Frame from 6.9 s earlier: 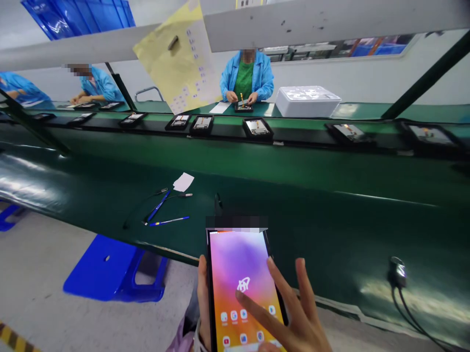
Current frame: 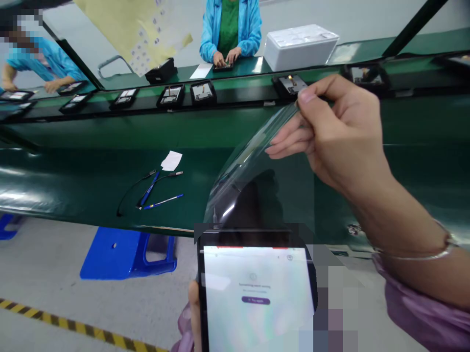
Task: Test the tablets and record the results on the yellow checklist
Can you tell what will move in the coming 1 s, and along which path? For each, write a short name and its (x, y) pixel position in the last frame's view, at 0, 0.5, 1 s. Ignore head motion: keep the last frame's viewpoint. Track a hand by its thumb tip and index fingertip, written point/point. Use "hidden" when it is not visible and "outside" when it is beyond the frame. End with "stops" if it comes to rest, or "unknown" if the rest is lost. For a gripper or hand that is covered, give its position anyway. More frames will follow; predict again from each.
clear plastic film: (253, 166) (265, 160) hidden
right hand: (296, 93)/(299, 100) (314, 65)/(315, 83) (311, 258)/(299, 232)

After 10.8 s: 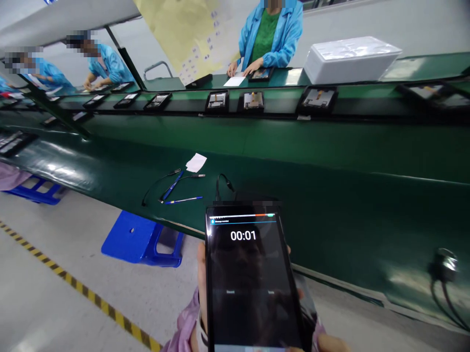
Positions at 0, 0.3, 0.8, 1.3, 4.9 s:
black touchscreen tablet: (250, 281) (267, 281) (289, 282) (308, 283) (314, 117)

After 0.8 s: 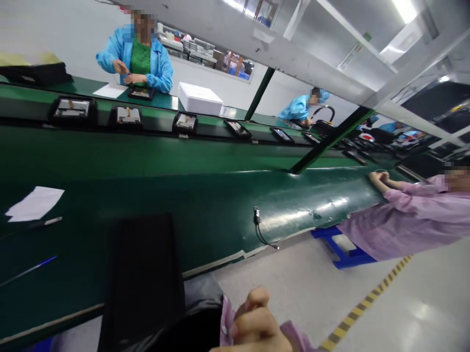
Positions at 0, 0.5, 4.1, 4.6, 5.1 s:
black touchscreen tablet: outside (109, 347) (167, 142) stops

